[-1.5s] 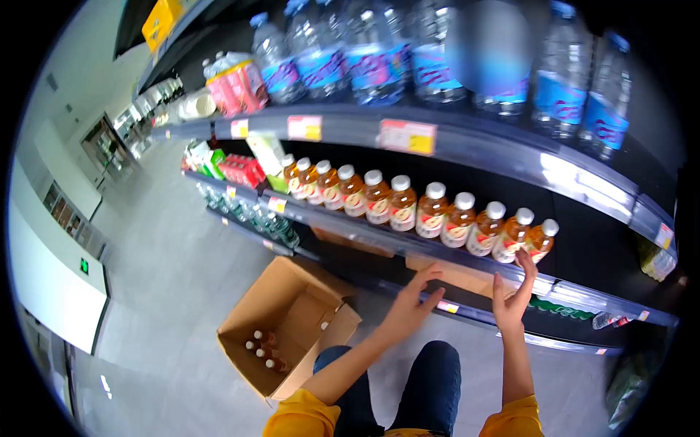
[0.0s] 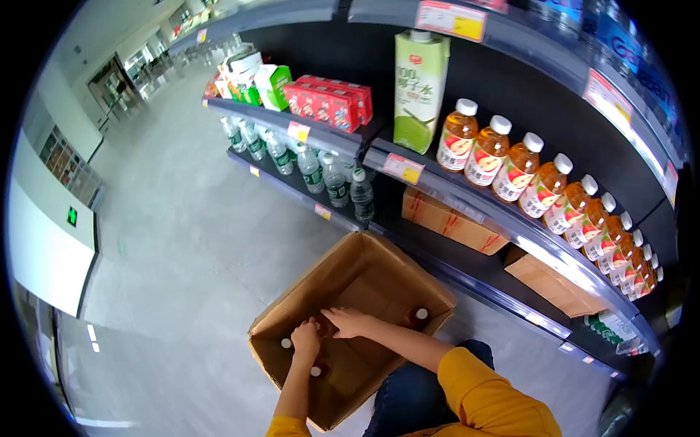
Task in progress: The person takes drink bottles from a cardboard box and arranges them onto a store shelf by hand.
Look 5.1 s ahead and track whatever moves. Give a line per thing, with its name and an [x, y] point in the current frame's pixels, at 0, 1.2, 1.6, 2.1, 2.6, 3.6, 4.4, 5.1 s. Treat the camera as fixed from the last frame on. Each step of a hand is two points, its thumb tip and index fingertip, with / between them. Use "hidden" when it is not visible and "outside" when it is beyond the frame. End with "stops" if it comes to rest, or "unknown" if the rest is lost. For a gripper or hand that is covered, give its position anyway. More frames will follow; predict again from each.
apple drink bottle with white cap: [323, 329] [568, 240] [570, 257] [501, 211] [457, 141] [462, 132] [459, 135] [457, 136]
apple drink bottle with white cap: [457, 138] [457, 138] [457, 138] [457, 138] [457, 138] [468, 106] stops
apple drink bottle with white cap: [488, 153] [488, 153] [488, 153] [488, 153] [488, 153] [498, 142] stops
left hand: [316, 328]/[313, 322] [526, 277]/[518, 227] [527, 291]/[518, 238] [460, 243]/[452, 187] [443, 174]/[448, 135] [452, 154]/[450, 114] [439, 156]/[440, 119] [290, 249]/[291, 235]
right hand: [335, 336]/[323, 310] [542, 255]/[556, 221] [547, 286]/[553, 235] [481, 244]/[504, 191] [452, 173]/[481, 147] [458, 155]/[481, 137] [459, 158]/[484, 140] [311, 235]/[307, 219]

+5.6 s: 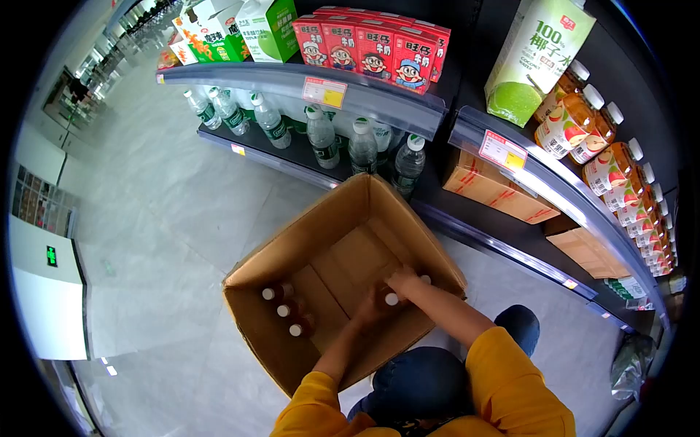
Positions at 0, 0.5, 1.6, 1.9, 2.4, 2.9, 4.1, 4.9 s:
apple drink bottle with white cap: [387, 299] [383, 291] [640, 239] [632, 198] [617, 170] [610, 154] [601, 151] [597, 149]
apple drink bottle with white cap: [610, 167] [610, 167] [610, 167] [610, 167] [616, 161] [614, 153] [616, 151] [619, 147]
left hand: [402, 307]/[395, 286] [391, 299]/[381, 284] [620, 254]/[616, 207] [611, 217]/[605, 175] [604, 190]/[594, 151] [603, 174]/[596, 138] [593, 190]/[585, 149] [368, 263]/[367, 251]
right hand: [404, 301]/[390, 283] [392, 301]/[383, 283] [613, 263]/[633, 221] [610, 224]/[627, 188] [601, 197]/[614, 165] [598, 181]/[610, 152] [593, 175]/[606, 153] [372, 254]/[369, 245]

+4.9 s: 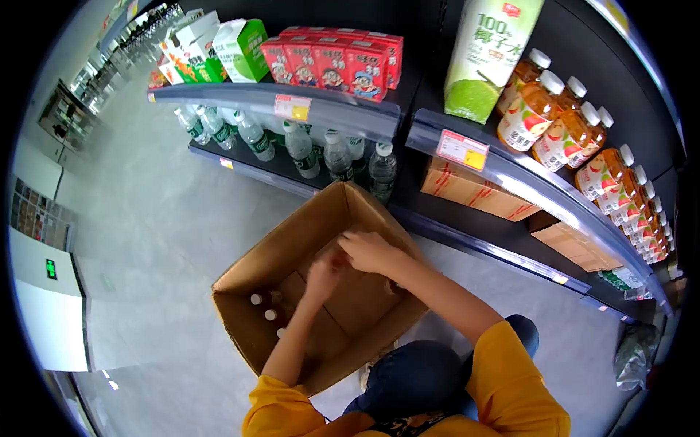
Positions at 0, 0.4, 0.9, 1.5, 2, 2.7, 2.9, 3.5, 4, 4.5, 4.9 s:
apple drink bottle with white cap: [394, 287] [386, 287] [376, 275] [382, 226] [595, 237] [608, 188] [603, 179] [595, 163] [589, 155] stops
apple drink bottle with white cap: [603, 173] [603, 173] [603, 173] [603, 173] [603, 173] [607, 170] [602, 168] [599, 157] stops
left hand: [344, 265]/[343, 254] [399, 295]/[394, 281] [387, 283]/[380, 268] [384, 242]/[366, 210] [579, 259]/[572, 215] [596, 206]/[589, 167] [595, 197]/[590, 161] [595, 180]/[588, 147] [589, 171]/[584, 142] [588, 180]/[583, 146] [586, 194]/[582, 160]
right hand: [347, 256]/[344, 248] [392, 290]/[391, 284] [380, 282]/[377, 272] [395, 239]/[393, 202] [581, 269]/[599, 230] [602, 221]/[614, 192] [597, 211]/[609, 184] [588, 190]/[602, 165] [584, 181]/[601, 156] [578, 181]/[597, 160] [579, 180]/[597, 164]

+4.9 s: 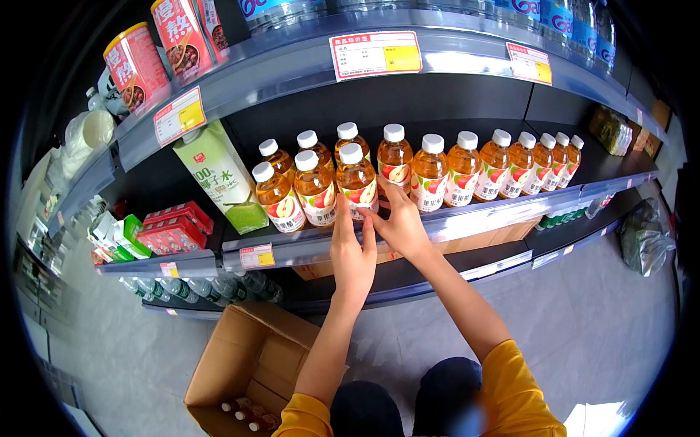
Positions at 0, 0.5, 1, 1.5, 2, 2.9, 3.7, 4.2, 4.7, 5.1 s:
apple drink bottle with white cap: [248, 413] [248, 413] [248, 413] [245, 414] [251, 416] [210, 373] [374, 226] [410, 195] [405, 179] [400, 177]
apple drink bottle with white cap: [395, 160] [391, 146] stops
apple drink bottle with white cap: [429, 174] [429, 174] [429, 174] [429, 174] [429, 174] [429, 174] [429, 174] [431, 164] [430, 155] [427, 152]
left hand: [368, 220]/[343, 196] [292, 252]/[288, 236] [167, 382]/[160, 379] [247, 416]/[233, 416] [249, 408]/[242, 416] [207, 373]/[205, 371] [377, 257]/[348, 221] [412, 216]/[388, 191] [411, 197]/[383, 170] [403, 192]/[378, 169]
right hand: [364, 210]/[380, 178] [332, 208]/[333, 194] [182, 354]/[174, 345] [247, 404]/[232, 396] [254, 409]/[241, 402] [219, 383]/[209, 360] [381, 264]/[391, 208] [417, 223]/[429, 182] [410, 202]/[420, 165] [405, 198]/[414, 163]

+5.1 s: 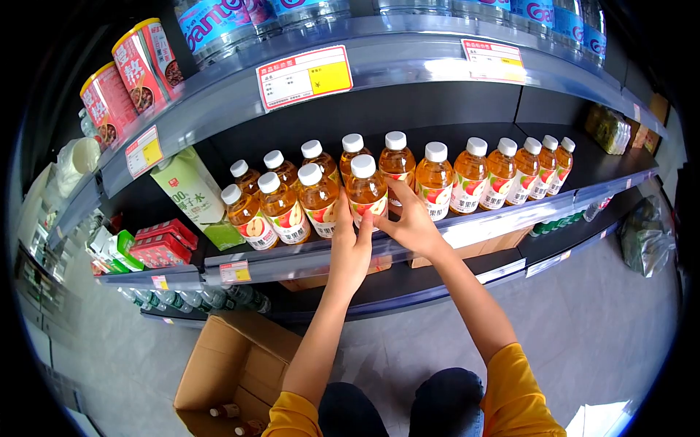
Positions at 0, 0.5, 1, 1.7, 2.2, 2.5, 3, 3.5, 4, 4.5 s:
apple drink bottle with white cap: [249, 428] [249, 428] [249, 428] [238, 428] [256, 429] [250, 422] [202, 379] [320, 279] [418, 218] [409, 201]
left hand: [367, 211]/[344, 186] [381, 237]/[348, 206] [291, 288]/[269, 261] [217, 412]/[212, 416] [239, 423]/[243, 427] [236, 416]/[238, 419] [181, 375]/[188, 374] [336, 311]/[297, 269] [425, 249]/[389, 211] [413, 227]/[386, 201]
right hand: [370, 216]/[382, 179] [368, 220]/[389, 184] [293, 260]/[294, 230] [220, 409]/[200, 394] [258, 430]/[244, 423] [255, 420]/[243, 415] [201, 388]/[201, 370] [316, 291]/[338, 261] [436, 254]/[445, 211] [423, 232]/[433, 193]

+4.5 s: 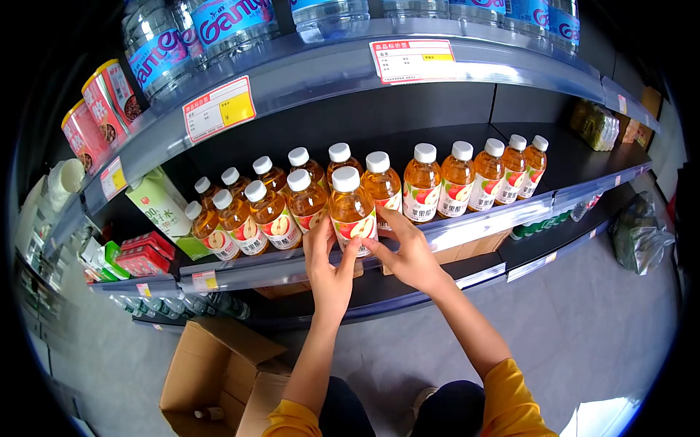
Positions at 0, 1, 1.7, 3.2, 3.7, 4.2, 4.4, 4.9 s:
apple drink bottle with white cap: [353, 213] [347, 197] stops
apple drink bottle with white cap: [209, 414] [209, 414] [209, 414] [214, 410] [181, 377] [225, 297] [306, 259] [396, 210]
apple drink bottle with white cap: [382, 187] [382, 173] stops
left hand: [357, 239]/[329, 214] [343, 243]/[333, 208] [351, 264]/[327, 226] [203, 402]/[203, 410] [167, 372]/[165, 376] [230, 330]/[205, 292] [315, 298]/[279, 258] [402, 245]/[372, 217]
right hand: [367, 244]/[379, 204] [362, 221]/[371, 186] [367, 217]/[383, 192] [226, 408]/[213, 396] [182, 387]/[180, 371] [227, 316]/[224, 286] [323, 289]/[331, 252] [407, 239]/[419, 202]

